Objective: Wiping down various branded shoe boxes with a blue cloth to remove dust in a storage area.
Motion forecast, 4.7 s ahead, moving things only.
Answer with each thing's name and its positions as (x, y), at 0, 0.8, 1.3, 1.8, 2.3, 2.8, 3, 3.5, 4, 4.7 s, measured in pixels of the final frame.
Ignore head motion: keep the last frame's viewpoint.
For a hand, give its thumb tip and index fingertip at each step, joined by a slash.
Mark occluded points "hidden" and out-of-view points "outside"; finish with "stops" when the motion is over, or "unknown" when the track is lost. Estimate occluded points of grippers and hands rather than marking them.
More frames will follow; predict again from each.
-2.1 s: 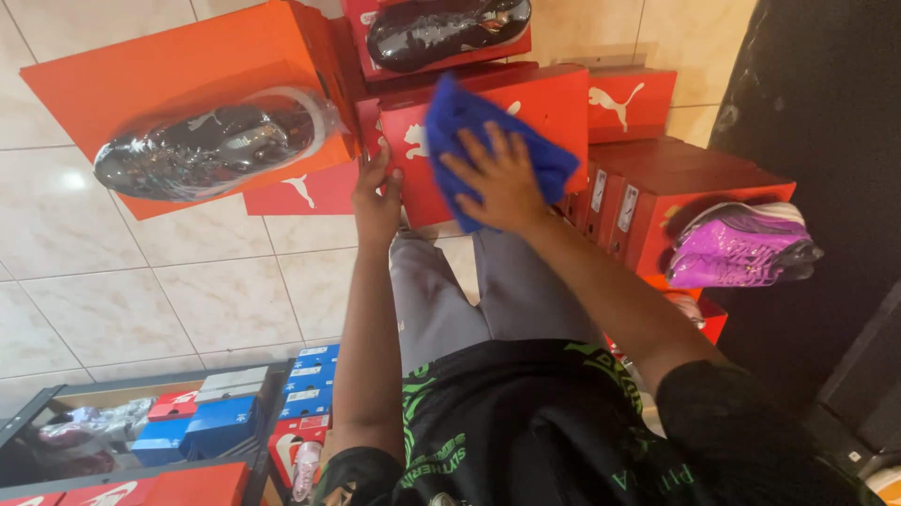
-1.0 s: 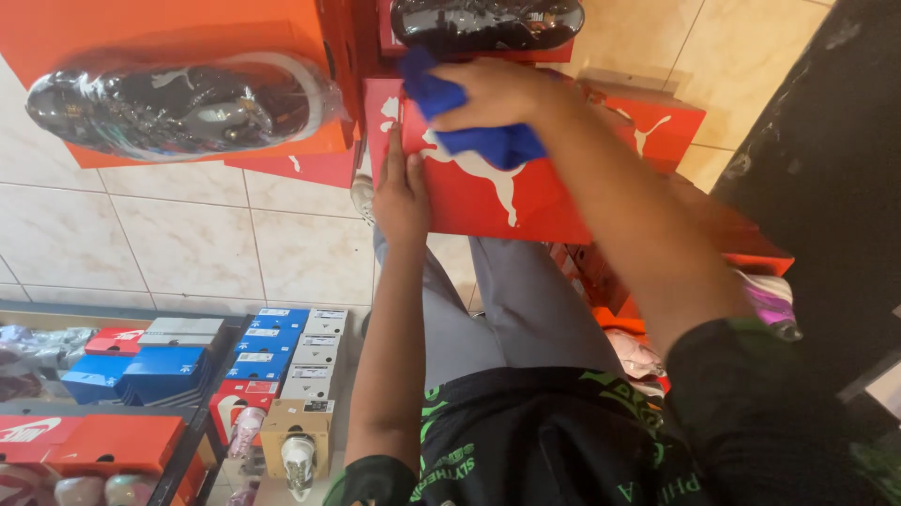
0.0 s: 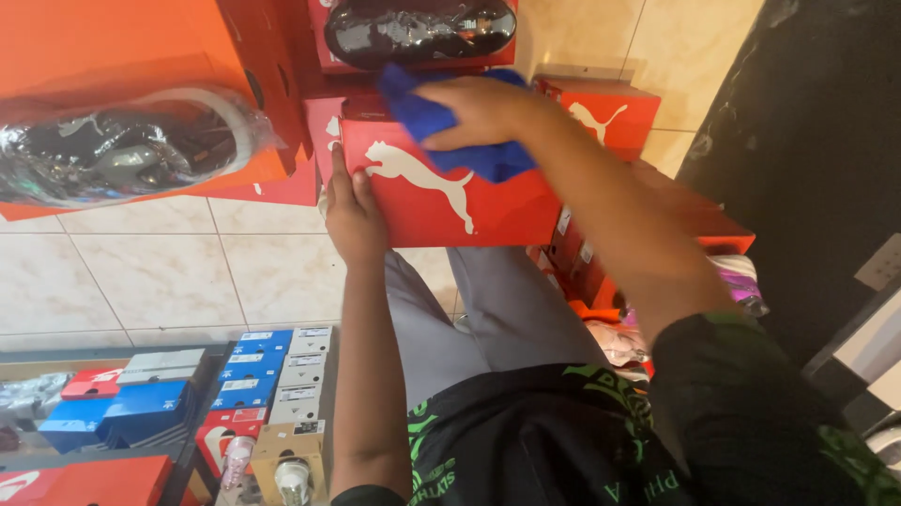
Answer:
blue cloth: (458, 129) (486, 153) (470, 182) (441, 186) (463, 170) (506, 153) (560, 179) (547, 212) (555, 186) (421, 162)
red Puma shoe box: (448, 180) (463, 187) (469, 191) (464, 186) (464, 181) (449, 164) (443, 164) (457, 158) (462, 156) (487, 174)
left hand: (355, 175)/(336, 149) (361, 177)/(352, 147) (368, 184)/(360, 157) (361, 180)/(352, 155) (359, 174)/(349, 152) (349, 167)/(336, 141) (353, 164)/(337, 138) (376, 154)/(344, 130) (380, 153)/(351, 134) (413, 235)/(399, 185)
right hand: (430, 146)/(412, 99) (432, 202)/(422, 150) (418, 241)/(412, 195) (393, 230)/(392, 186) (407, 214)/(408, 167) (436, 195)/(448, 146) (481, 206)/(514, 167) (537, 191)/(552, 169) (558, 158)/(565, 142) (425, 207)/(411, 166)

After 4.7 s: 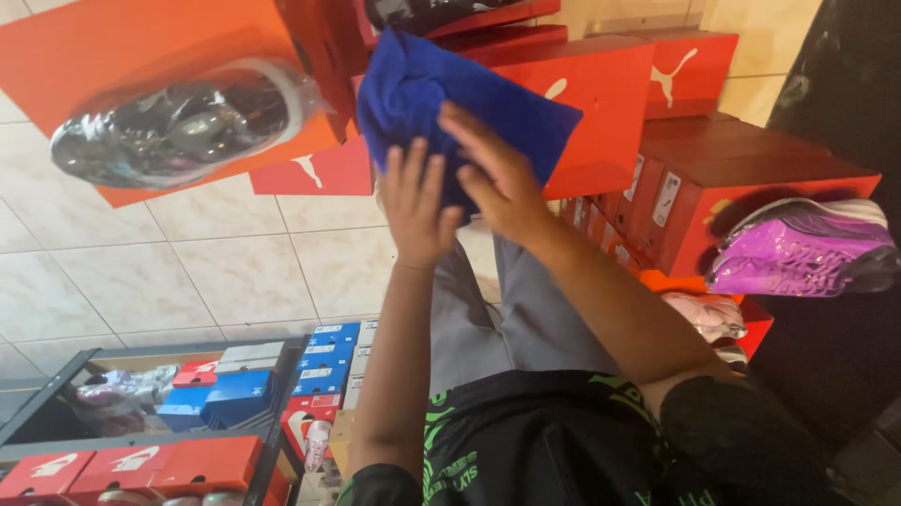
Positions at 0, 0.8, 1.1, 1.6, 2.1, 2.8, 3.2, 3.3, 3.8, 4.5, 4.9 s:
blue cloth: (453, 119) (440, 160) (433, 115) (415, 160) (525, 183) (495, 173) (485, 163) (540, 183) (434, 179) outside outside
red Puma shoe box: (528, 124) (513, 119) (509, 119) (503, 114) (478, 111) (478, 99) (483, 98) (485, 98) (499, 100) (526, 4) outside
left hand: (453, 202)/(433, 149) (423, 178)/(395, 165) (404, 114)/(377, 102) (422, 191)/(415, 194) (526, 192)/(507, 182) (495, 178)/(487, 168) (497, 173)/(487, 160) (543, 186)/(523, 178) (441, 200)/(418, 188) outside outside
right hand: (462, 169)/(441, 123) (508, 132)/(560, 52) (504, 133)/(557, 54) (511, 133)/(571, 68) (526, 107)/(552, 41) (530, 95)/(558, 33) (534, 93)/(562, 37) (532, 94)/(560, 36) (618, 45)/outside outside outside

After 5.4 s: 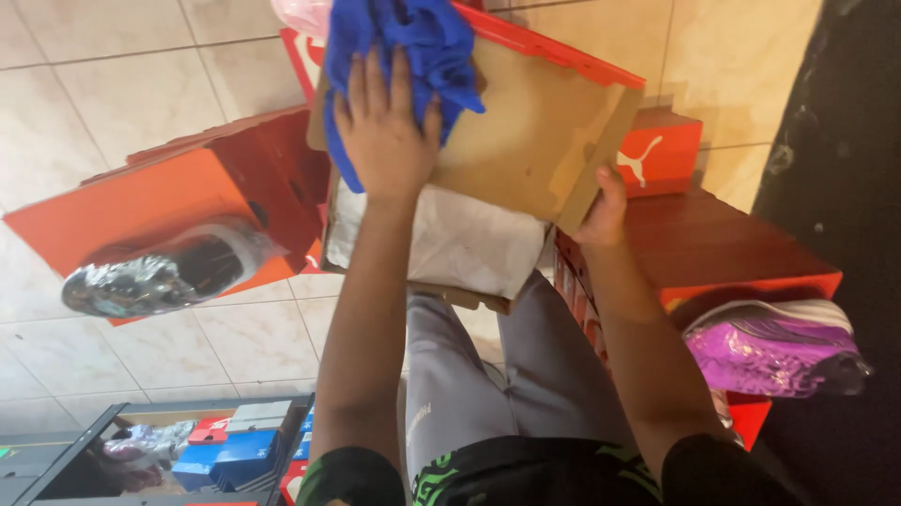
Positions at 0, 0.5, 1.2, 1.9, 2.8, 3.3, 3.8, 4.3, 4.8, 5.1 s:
blue cloth: (401, 70) (437, 85) (395, 86) (398, 94) (517, 130) (395, 144) (337, 425) (341, 355) (482, 360) (622, 322)
red Puma shoe box: (465, 162) (469, 155) (466, 162) (458, 169) (441, 179) (431, 185) (418, 301) (416, 286) (590, 270) (742, 224)
left hand: (446, 99)/(406, 50) (479, 137)/(456, 83) (431, 112)/(392, 68) (439, 123)/(402, 82) (547, 189)/(548, 145) (411, 199)/(400, 158) (348, 397)/(346, 395) (338, 310)/(324, 286) (493, 319)/(484, 300) (629, 277)/(611, 248)
right hand: (603, 167)/(585, 135) (602, 161)/(582, 131) (590, 166)/(570, 138) (589, 155)/(562, 135) (579, 163)/(554, 146) (559, 159)/(562, 117) (519, 316)/(522, 284) (493, 294)/(525, 248) (673, 264)/(656, 235) (851, 217)/(838, 190)

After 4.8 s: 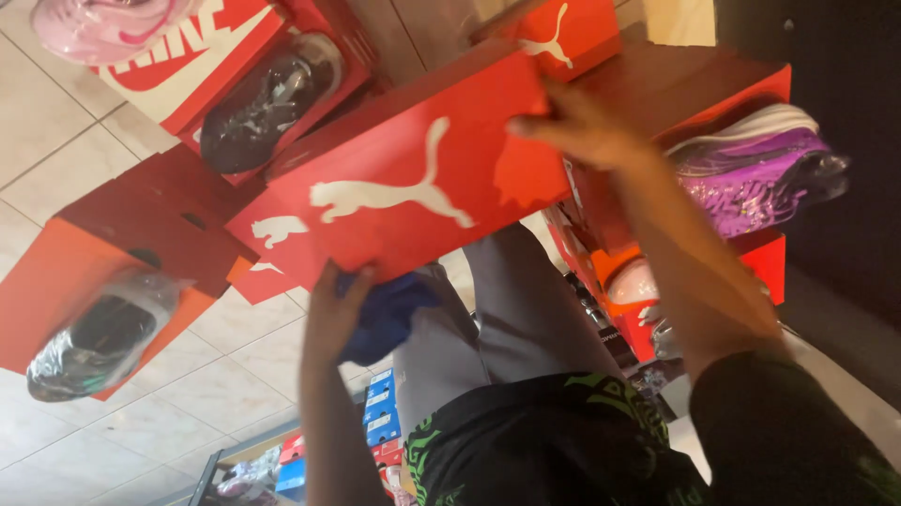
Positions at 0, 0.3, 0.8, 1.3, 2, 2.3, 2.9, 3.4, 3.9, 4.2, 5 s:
blue cloth: (383, 315) (522, 215) (534, 133) (534, 121) (535, 123) (541, 132) (479, 287) (511, 250) (511, 254) (384, 345) (359, 322)
red Puma shoe box: (422, 171) (580, 60) (574, 21) (566, 36) (575, 39) (586, 43) (617, 19) (605, 17) outside stops
left hand: (371, 269)/(364, 255) (504, 164)/(482, 144) (523, 97)/(512, 89) (524, 70)/(499, 81) (523, 81)/(494, 89) (535, 106)/(518, 98) (459, 279)/(461, 257) (491, 239)/(492, 220) (491, 255)/(489, 231) (373, 376)/(365, 352) (319, 358)/(319, 350)
right hand: (511, 125)/(496, 104) outside outside outside outside outside (533, 112)/(551, 70) (527, 104)/(541, 61) (529, 41)/(522, 10) (379, 291)/(380, 268) (348, 319)/(350, 310)

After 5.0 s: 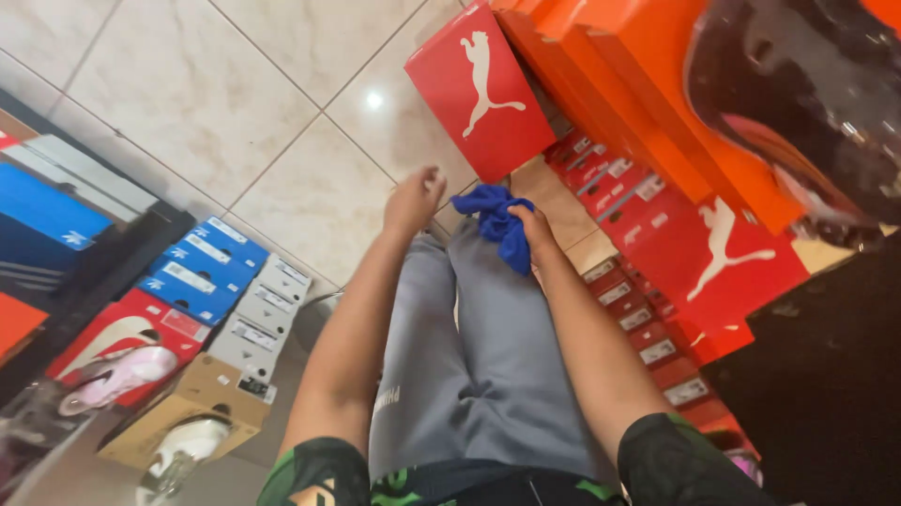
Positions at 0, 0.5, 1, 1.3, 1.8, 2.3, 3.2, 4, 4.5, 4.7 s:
blue cloth: (497, 221) (474, 196) (478, 195) (530, 297) (744, 430) (884, 437) outside outside outside outside
red Puma shoe box: (481, 91) (466, 100) (455, 100) (482, 189) (729, 297) (850, 300) (831, 246) (843, 256) (825, 251) (811, 242)
left hand: (445, 179)/(438, 168) (445, 85)/(417, 36) (420, 72)/(392, 43) (414, 183)/(384, 143) (711, 303)/(708, 242) (826, 273)/(805, 243) (813, 232)/(856, 176) (829, 228)/(858, 182) (815, 220)/(847, 178) (795, 216)/(810, 180)
right hand: (505, 208)/(506, 203) (483, 176)/(476, 179) (487, 175)/(483, 161) (530, 278)/(535, 243) (779, 428)/(794, 384) outside outside outside outside (870, 290)/outside

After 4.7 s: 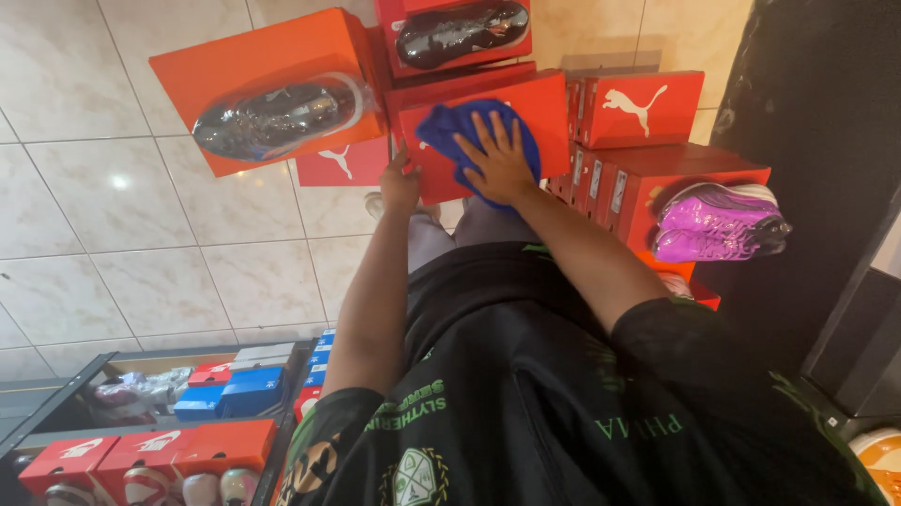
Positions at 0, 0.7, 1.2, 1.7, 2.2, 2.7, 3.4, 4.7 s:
blue cloth: (479, 143) (502, 130) (460, 159) (431, 168) (430, 156) (480, 118) (430, 130) (440, 145)
red Puma shoe box: (484, 138) (481, 137) (479, 146) (472, 150) (482, 144) (472, 144) (475, 135) (465, 140)
left hand: (421, 165)/(407, 144) (415, 166)/(399, 139) (376, 193)/(380, 185) (370, 208)/(374, 198) (413, 191)/(410, 183) (407, 189)/(401, 180) (408, 185)/(405, 175) (397, 190)/(396, 181)
right hand: (465, 171)/(455, 135) (484, 156)/(474, 118) (450, 183)/(437, 149) (410, 189)/(415, 149) (409, 173)/(413, 137) (445, 122)/(458, 81) (405, 145)/(405, 104) (427, 167)/(420, 133)

